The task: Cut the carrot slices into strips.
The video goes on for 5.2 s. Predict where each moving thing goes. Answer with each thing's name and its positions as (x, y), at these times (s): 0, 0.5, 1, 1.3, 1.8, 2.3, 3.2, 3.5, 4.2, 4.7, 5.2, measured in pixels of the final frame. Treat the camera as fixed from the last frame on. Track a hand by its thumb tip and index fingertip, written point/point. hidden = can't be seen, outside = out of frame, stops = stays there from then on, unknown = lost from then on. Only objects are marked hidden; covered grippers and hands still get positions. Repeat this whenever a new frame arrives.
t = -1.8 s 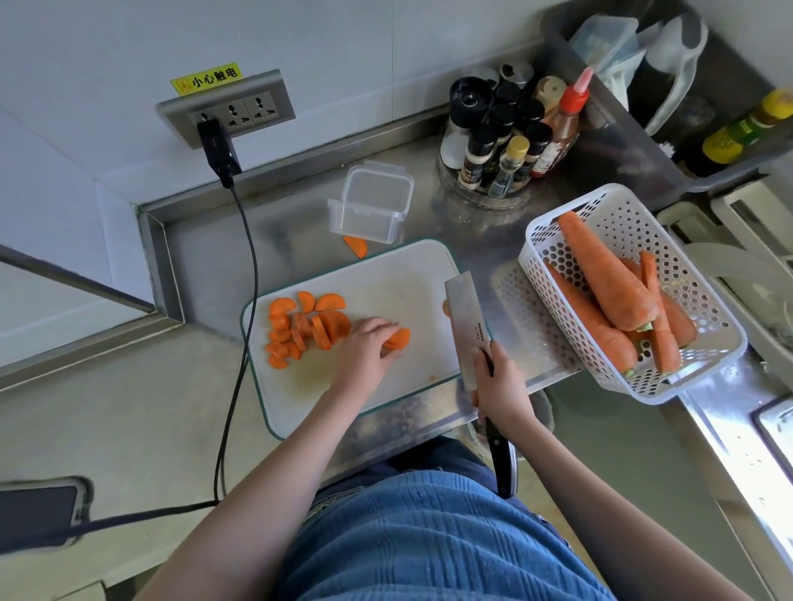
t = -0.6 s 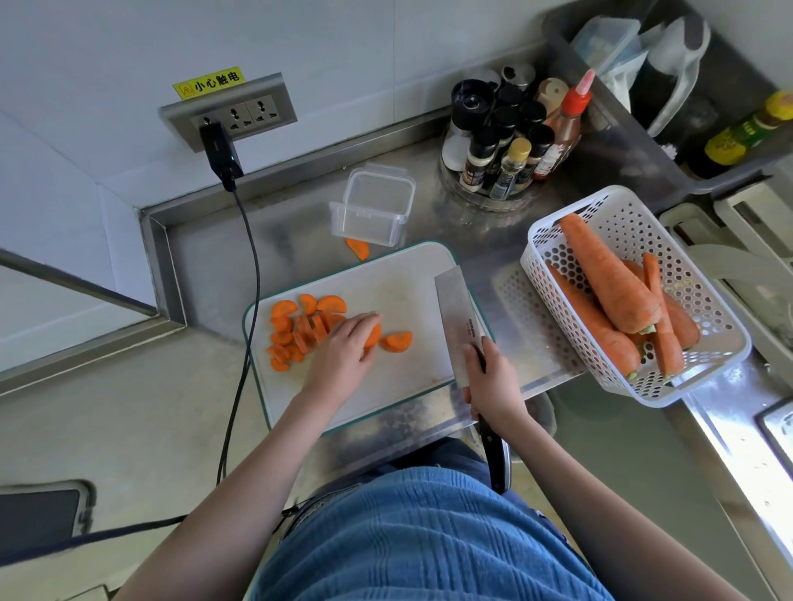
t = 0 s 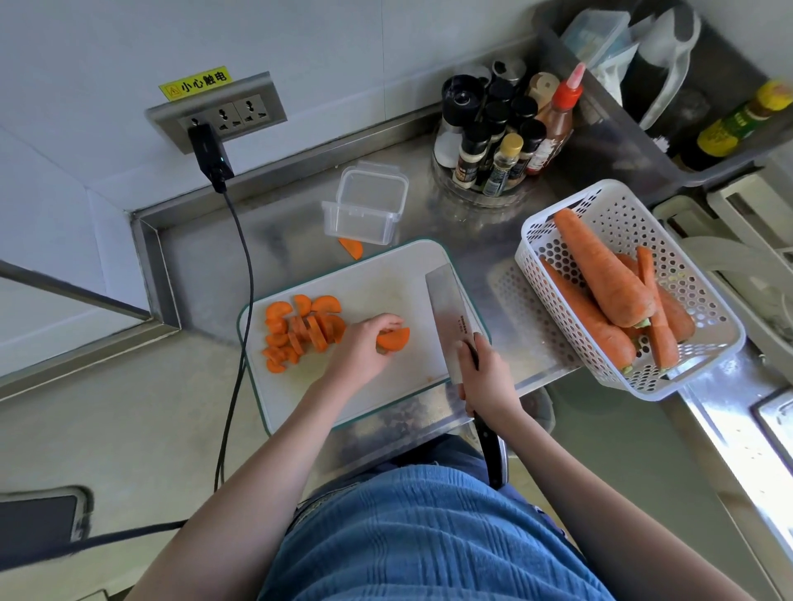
kitchen knife with black handle: (463, 357) (444, 361) (455, 358) (468, 355) (440, 357) (442, 350) (425, 349) (422, 348) (428, 351) (425, 349) (418, 345)
half-moon carrot slices: (393, 338) (395, 338) (407, 355) (406, 348) (410, 344) (406, 342) stops
left hand: (390, 352)/(399, 321) (398, 347)/(398, 333) (397, 355)/(410, 350) (381, 352)/(410, 319) (402, 339)/(398, 333) (398, 335)/(405, 347) (404, 338)/(408, 347) (403, 339)/(403, 341) (402, 339)/(406, 348) (402, 342)/(405, 345) (400, 340)/(400, 341)
right hand: (459, 342)/(460, 357) (440, 346)/(442, 361) (451, 342)/(452, 354) (461, 340)/(462, 355) (435, 352)/(440, 368) (438, 338)/(441, 354) (431, 358)/(430, 360) (427, 358)/(423, 356) (426, 343)/(433, 359) (419, 345)/(427, 356) (419, 349)/(422, 337)

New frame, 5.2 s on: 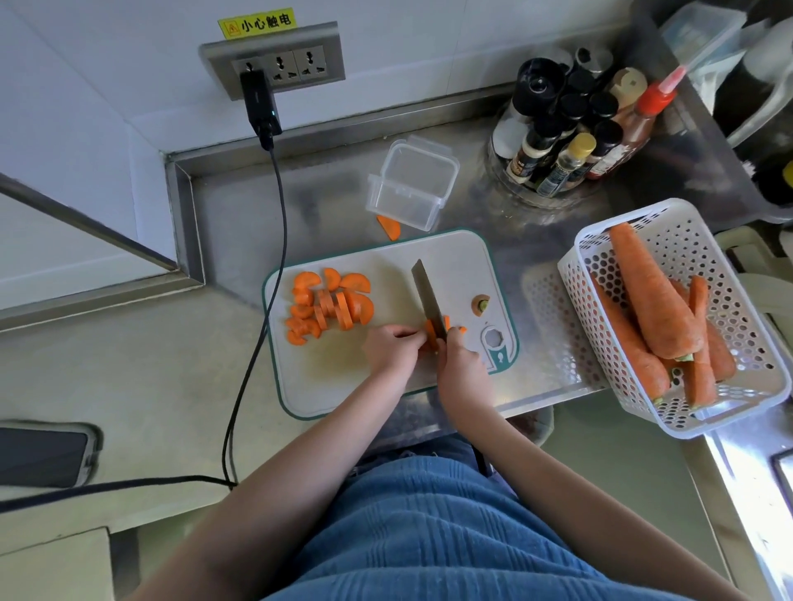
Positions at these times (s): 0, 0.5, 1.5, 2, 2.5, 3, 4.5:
kitchen knife with black handle: (444, 341) (458, 339) (453, 340) (511, 344) (508, 363) (507, 362) (503, 347)
half-moon carrot slices: (432, 333) (439, 332) (434, 329) (442, 331) (451, 332) (454, 337) (432, 338)
left hand: (427, 333)/(428, 334) (425, 332)/(429, 334) (440, 333)/(432, 337) (418, 355)/(417, 351) (433, 358)/(451, 314) (451, 354)/(451, 328) (425, 320)/(437, 315)
right hand: (445, 345)/(448, 333) (456, 332)/(461, 345) (448, 332)/(455, 344) (508, 333)/(506, 350) (506, 350)/(505, 368) (507, 347)/(505, 363) (500, 335)/(500, 349)

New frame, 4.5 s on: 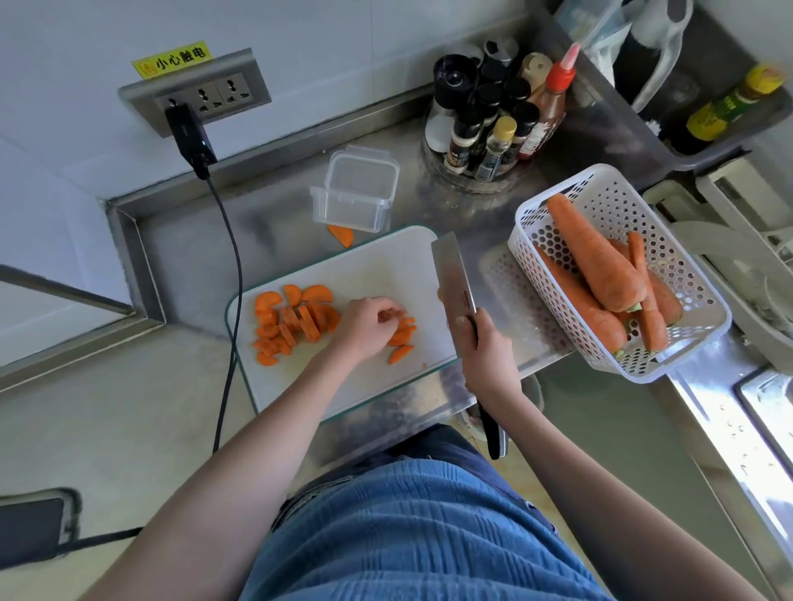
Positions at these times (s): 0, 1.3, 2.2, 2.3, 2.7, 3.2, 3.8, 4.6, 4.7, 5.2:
kitchen knife with black handle: (467, 328) (448, 363) (486, 375) (494, 367) (451, 343) (429, 348) (423, 340) (440, 335) (437, 339) (422, 342)
left hand: (390, 317)/(401, 311) (395, 322)/(398, 313) (393, 308)/(395, 300) (394, 316)/(397, 307) (404, 361)/(394, 318) (409, 349)/(398, 323) (397, 355)/(395, 328) (401, 351)/(398, 339) stops
right hand: (462, 318)/(466, 331) (434, 380)/(464, 351) (475, 385)/(502, 376) (487, 368)/(508, 374) (449, 334)/(453, 344) (427, 343)/(434, 355) (419, 334)/(431, 351) (436, 330)/(445, 347) (433, 333)/(443, 349) (417, 338)/(427, 346)

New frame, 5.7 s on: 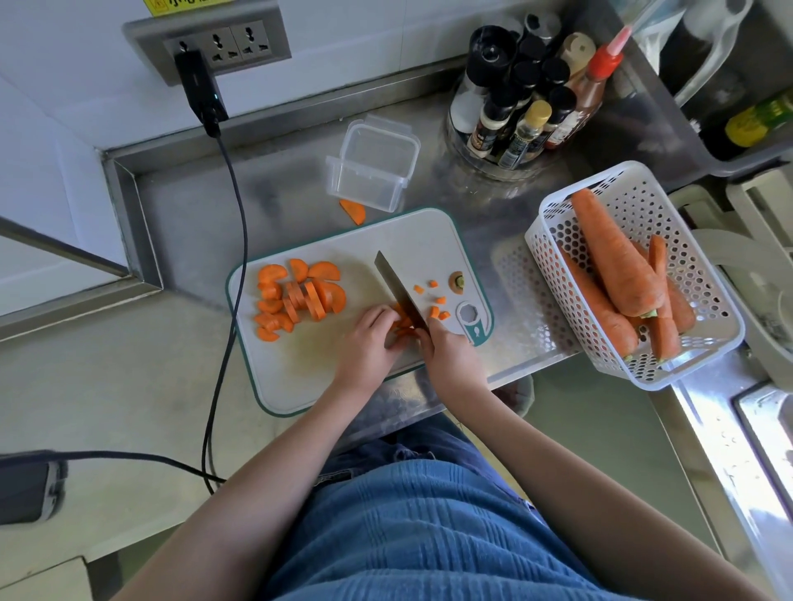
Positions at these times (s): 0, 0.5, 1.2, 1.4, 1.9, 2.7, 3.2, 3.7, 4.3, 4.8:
kitchen knife with black handle: (424, 330) (426, 327) (434, 325) (436, 323) (442, 323) (447, 323) (453, 320) (447, 319) (482, 310) (444, 316)
half-moon carrot slices: (403, 321) (407, 322) (416, 320) (419, 318) (419, 320) (431, 325) (430, 318) (424, 315) (426, 317) (403, 324)
left hand: (405, 333)/(397, 326) (401, 337)/(396, 330) (420, 332)/(407, 327) (419, 329)/(409, 323) (419, 332)/(417, 320) (430, 334)/(422, 321) (430, 333)/(425, 312) (429, 332)/(416, 302) (430, 331)/(423, 307) (416, 338)/(392, 304)
right hand: (420, 327)/(429, 339) (420, 328)/(430, 337) (431, 322)/(435, 325) (433, 322)/(438, 329) (438, 321)/(442, 335) (448, 320)/(450, 332) (450, 318)/(456, 331) (446, 315)/(452, 330) (477, 305)/(478, 323) (443, 311)/(447, 328)

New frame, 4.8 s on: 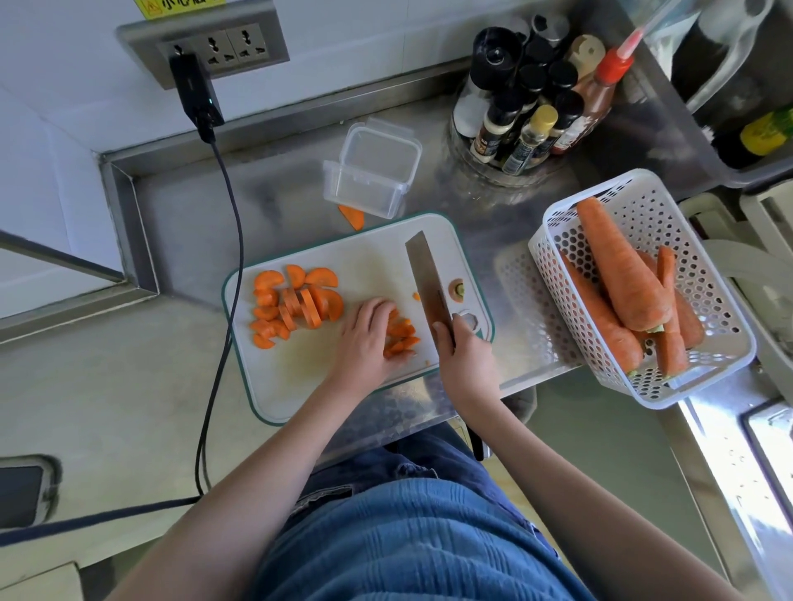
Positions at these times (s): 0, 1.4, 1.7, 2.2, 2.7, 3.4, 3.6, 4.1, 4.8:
kitchen knife with black handle: (442, 327) (430, 340) (431, 339) (425, 340) (419, 339) (414, 337) (410, 334) (440, 316) (424, 346)
left hand: (414, 349)/(390, 313) (385, 351)/(387, 345) (397, 341)/(391, 325) (415, 356)/(394, 308) (400, 345)/(388, 321) (397, 346)/(386, 340) (395, 350)/(386, 342) (403, 348)/(392, 332) (413, 361)/(392, 313)
right hand: (441, 322)/(445, 339) (427, 332)/(433, 350) (426, 332)/(432, 349) (421, 334)/(429, 352) (416, 331)/(422, 351) (413, 335)/(421, 348) (411, 334)/(419, 346) (439, 312)/(442, 327) (420, 340)/(426, 360)

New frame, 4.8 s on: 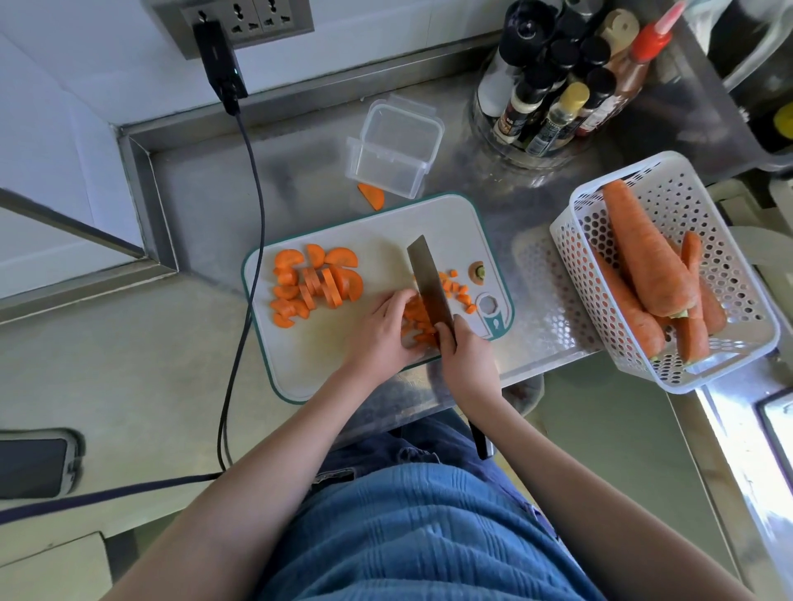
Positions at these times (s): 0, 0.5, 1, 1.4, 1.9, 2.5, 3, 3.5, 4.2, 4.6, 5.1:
kitchen knife with black handle: (445, 328) (434, 330) (431, 326) (459, 311) (427, 326) (432, 325) (459, 320) (428, 347) (517, 342) (489, 348) (466, 320)
half-moon carrot slices: (420, 320) (411, 320) (411, 320) (409, 323) (408, 319) (411, 320) (424, 288) (445, 296) (441, 282) (436, 278) (429, 271)
left hand: (433, 343)/(412, 295) (406, 340)/(395, 305) (412, 340)/(400, 307) (409, 337)/(396, 311) (404, 335)/(392, 319) (404, 329)/(396, 322) (414, 341)/(433, 309) (358, 341)/(373, 320) (448, 347)/(465, 311) (409, 317)/(401, 299) (409, 286)/(399, 282)
right hand: (441, 322)/(446, 342) (432, 325)/(437, 344) (429, 323)/(434, 338) (457, 306)/(456, 320) (423, 323)/(428, 343) (428, 318)/(434, 335) (457, 304)/(449, 325) (428, 337)/(429, 357) (519, 333)/(507, 357) (493, 336)/(485, 357) (466, 315)/(469, 337)

